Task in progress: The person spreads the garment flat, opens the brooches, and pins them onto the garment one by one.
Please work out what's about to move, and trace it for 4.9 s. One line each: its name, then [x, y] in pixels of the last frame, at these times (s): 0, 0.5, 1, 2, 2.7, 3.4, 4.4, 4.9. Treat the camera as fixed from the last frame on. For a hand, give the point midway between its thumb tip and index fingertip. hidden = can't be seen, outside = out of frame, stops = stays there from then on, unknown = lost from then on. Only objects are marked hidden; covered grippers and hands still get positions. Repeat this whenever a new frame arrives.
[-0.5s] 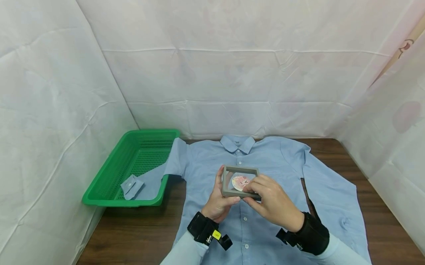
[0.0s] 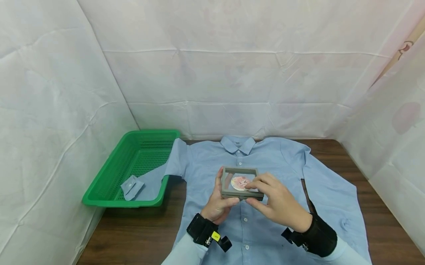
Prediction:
grey square display case with clear lid: [241, 183] [240, 184] [247, 188] [254, 184] [248, 180] [249, 179] [248, 179] [243, 179]
round pink and white brooch: [240, 183] [241, 183] [247, 190] [252, 197] [246, 192] [247, 191] stops
left hand: [230, 182] [230, 182] [235, 186] [239, 195] [234, 191] [234, 191] [233, 191] [229, 190]
right hand: [246, 198] [252, 195] [261, 175] [271, 158] [262, 171] [248, 195] stops

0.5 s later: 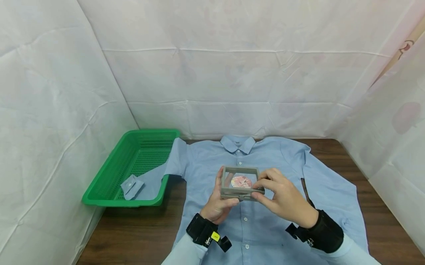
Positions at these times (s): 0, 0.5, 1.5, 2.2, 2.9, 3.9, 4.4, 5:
grey square display case with clear lid: [240, 183] [247, 187] [254, 184] [248, 180] [249, 178] [248, 179] [243, 178] [231, 174]
round pink and white brooch: [241, 183] [247, 190] [252, 196] [246, 191] [248, 190] [246, 190] [247, 187] [261, 182]
left hand: [230, 182] [235, 186] [239, 194] [234, 191] [234, 190] [233, 190] [229, 190] [218, 186]
right hand: [252, 195] [261, 174] [271, 158] [262, 171] [248, 194] [245, 195] [246, 193] [260, 186]

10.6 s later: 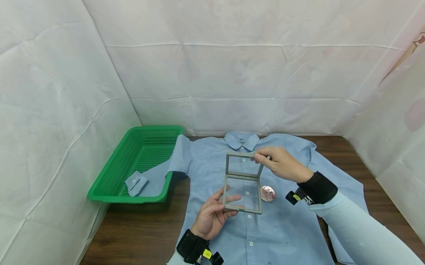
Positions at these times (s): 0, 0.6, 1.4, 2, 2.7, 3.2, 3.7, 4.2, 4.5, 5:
grey square display case with clear lid: [244, 183] [241, 190] [240, 190] [241, 191] [240, 191] [241, 191] [243, 191] [241, 190] [246, 185] [265, 173]
left hand: [226, 196] [224, 193] [221, 189] [224, 193] [224, 194] [225, 194] [228, 195] [228, 192] [229, 191] [246, 207]
right hand: [255, 161] [251, 179] [247, 202] [247, 213] [247, 214] [244, 212] [243, 212] [247, 209] [254, 203] [272, 193]

